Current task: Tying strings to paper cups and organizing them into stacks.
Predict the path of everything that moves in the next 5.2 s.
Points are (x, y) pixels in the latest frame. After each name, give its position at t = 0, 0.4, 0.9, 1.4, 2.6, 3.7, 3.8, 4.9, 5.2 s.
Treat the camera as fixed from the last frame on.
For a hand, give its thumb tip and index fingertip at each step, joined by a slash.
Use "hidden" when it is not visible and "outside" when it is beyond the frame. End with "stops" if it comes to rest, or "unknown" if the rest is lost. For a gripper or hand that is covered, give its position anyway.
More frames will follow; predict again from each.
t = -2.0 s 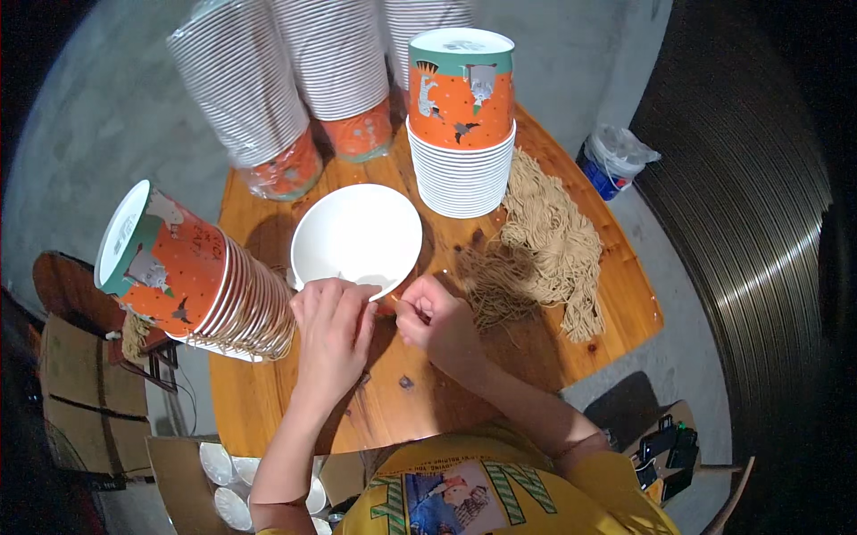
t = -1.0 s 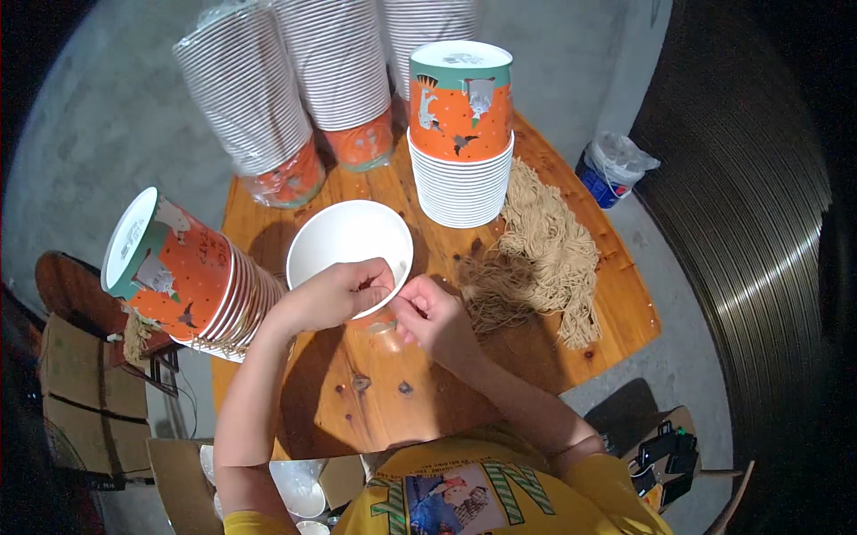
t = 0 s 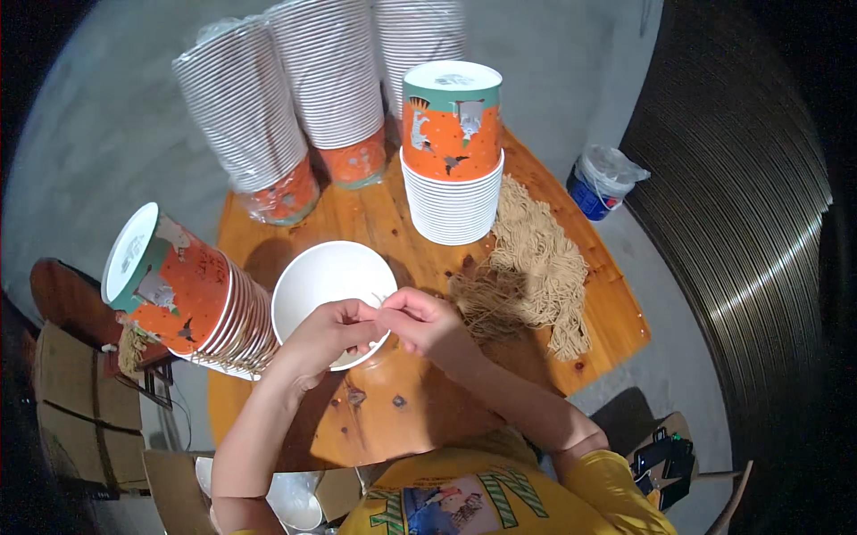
orange paper cup with white interior: (333, 292) (326, 286) (331, 285) (338, 285) (346, 288) (347, 281) stops
piece of tan twine: (378, 300) (395, 321) (375, 298) (394, 311) (387, 299) (419, 298) (418, 298) (418, 317) (421, 316)
left hand: (381, 330)/(381, 327) (372, 313)/(366, 316) (371, 307)/(369, 305) (388, 322)/(395, 322) (396, 331)/(402, 326) (402, 317)/(408, 314) (402, 317)/(408, 314) (401, 323)/(402, 299) (402, 325)/(406, 299)
right hand: (381, 315)/(379, 320) (412, 311)/(419, 290) (377, 401)/(378, 396) (388, 275)/(387, 271) (386, 268)/(388, 266) (416, 331)/(423, 327) (415, 333)/(422, 329) (410, 321)/(413, 309) (412, 321)/(421, 316)

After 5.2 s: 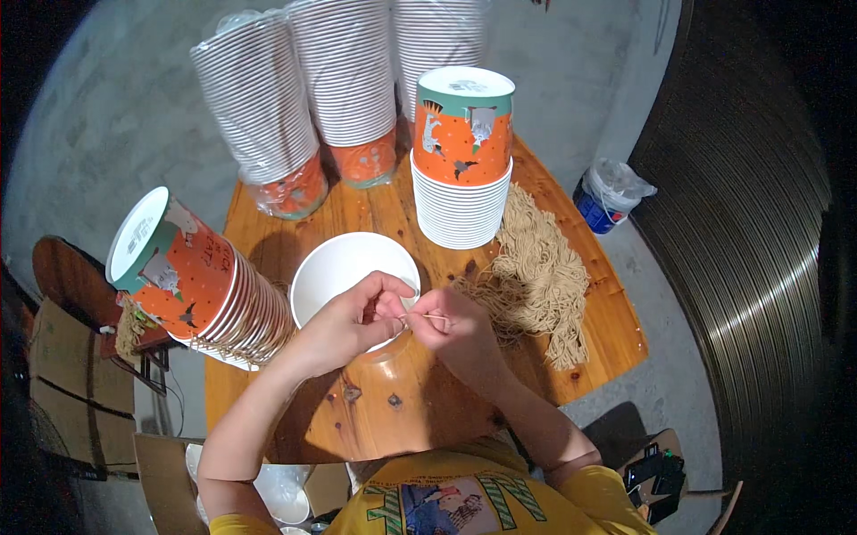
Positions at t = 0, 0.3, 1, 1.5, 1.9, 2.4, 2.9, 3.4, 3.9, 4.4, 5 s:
piece of tan twine: (423, 316) (415, 324) (402, 328) (410, 318) (402, 327) (402, 324) (407, 326) (410, 327) (405, 338) (404, 328) (406, 344)
left hand: (403, 323)/(409, 298) (394, 326)/(395, 314) (395, 324)/(393, 304) (396, 324)/(391, 287) (398, 322)/(394, 289) (396, 320)/(393, 294) (401, 330)/(404, 300) (397, 323)/(396, 318) (395, 318)/(391, 316) (395, 324)/(391, 321) (354, 334)/(348, 332)
right hand: (414, 321)/(423, 317) (409, 325)/(417, 320) (411, 322)/(417, 320) (412, 321)/(419, 309) (413, 328)/(418, 318) (413, 322)/(413, 319) (415, 320)/(418, 317) (419, 328)/(417, 332) (412, 350)/(413, 351) (409, 336)/(413, 335) (411, 379)/(407, 376)

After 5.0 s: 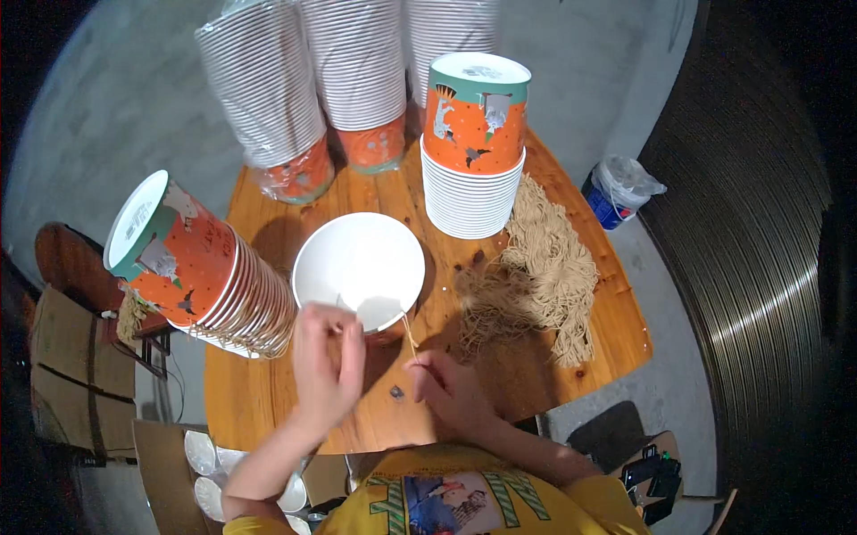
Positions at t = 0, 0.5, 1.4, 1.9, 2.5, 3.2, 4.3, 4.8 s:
orange paper cup with white interior: (359, 274) (364, 275) (382, 259) (365, 257) (367, 275) (375, 297) (375, 297) (363, 287)
piece of tan twine: (410, 336) (399, 358) (393, 360) (391, 336) (368, 249) (401, 267) (443, 280) (425, 265)
left hand: (356, 324)/(350, 322) (390, 347)/(417, 346) (378, 319)/(401, 319) (385, 352)/(389, 335) (340, 294)/(332, 308) (318, 284)/(314, 280) (428, 386)/(418, 376) (380, 346)/(384, 328)
right hand: (413, 371)/(409, 368) (404, 403)/(401, 403) (408, 413)/(404, 408) (438, 387)/(425, 383) (455, 233)/(426, 260) (473, 247)/(469, 257) (438, 393)/(431, 382) (448, 338)/(448, 338)

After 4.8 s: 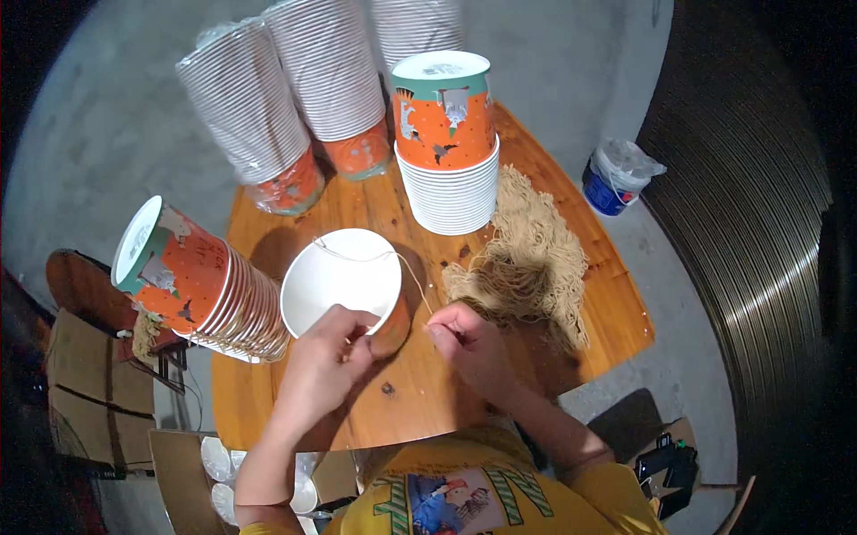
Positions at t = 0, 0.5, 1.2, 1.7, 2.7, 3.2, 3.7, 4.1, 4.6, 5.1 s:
orange paper cup with white interior: (344, 286) (323, 292) (322, 289) (324, 279) (325, 262) (342, 289) (342, 290) (345, 286) (347, 283) (344, 276)
piece of tan twine: (406, 262) (363, 244) (360, 244) (353, 230) (358, 220) (375, 244) (372, 244) (383, 254) (388, 252) (359, 229)
left hand: (364, 342)/(367, 325) (299, 312)/(309, 306) (303, 303)/(305, 306) (300, 302)/(310, 293) (331, 311)/(332, 302) (322, 313)/(327, 302) (322, 314)/(327, 305) (333, 316)/(336, 306) (339, 313)/(338, 303) (350, 322)/(361, 294)
right hand: (433, 332)/(433, 333) (378, 322)/(378, 319) (371, 322)/(371, 315) (373, 317)/(370, 313) (384, 306)/(378, 302) (376, 314)/(375, 310) (371, 323)/(368, 317) (368, 340)/(361, 334) (372, 346)/(371, 343) (385, 311)/(388, 312)

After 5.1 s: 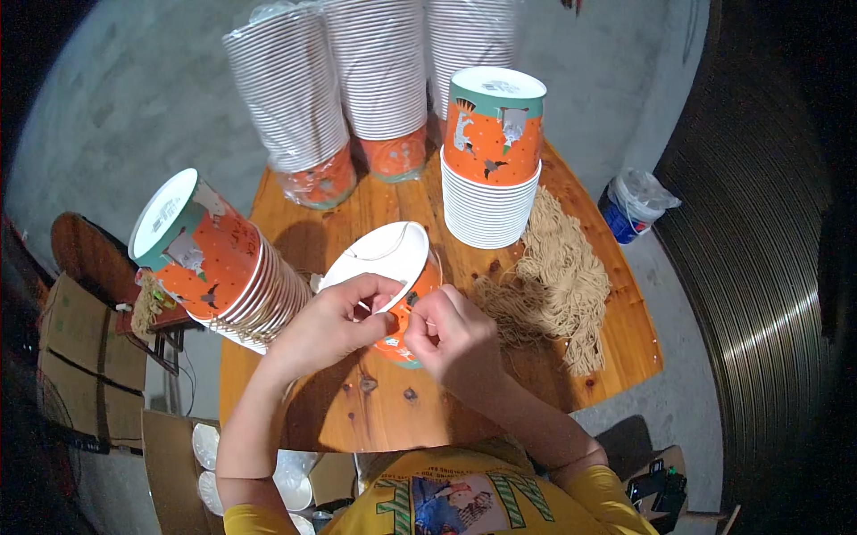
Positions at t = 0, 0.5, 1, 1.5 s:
orange paper cup with white interior: (386, 278) (380, 281) (368, 286) (374, 278)
piece of tan twine: (406, 233) (398, 244) (375, 250) (385, 247)
left hand: (389, 325)/(399, 298) (407, 335)/(415, 305) (424, 323)/(417, 323) (414, 314)/(410, 313)

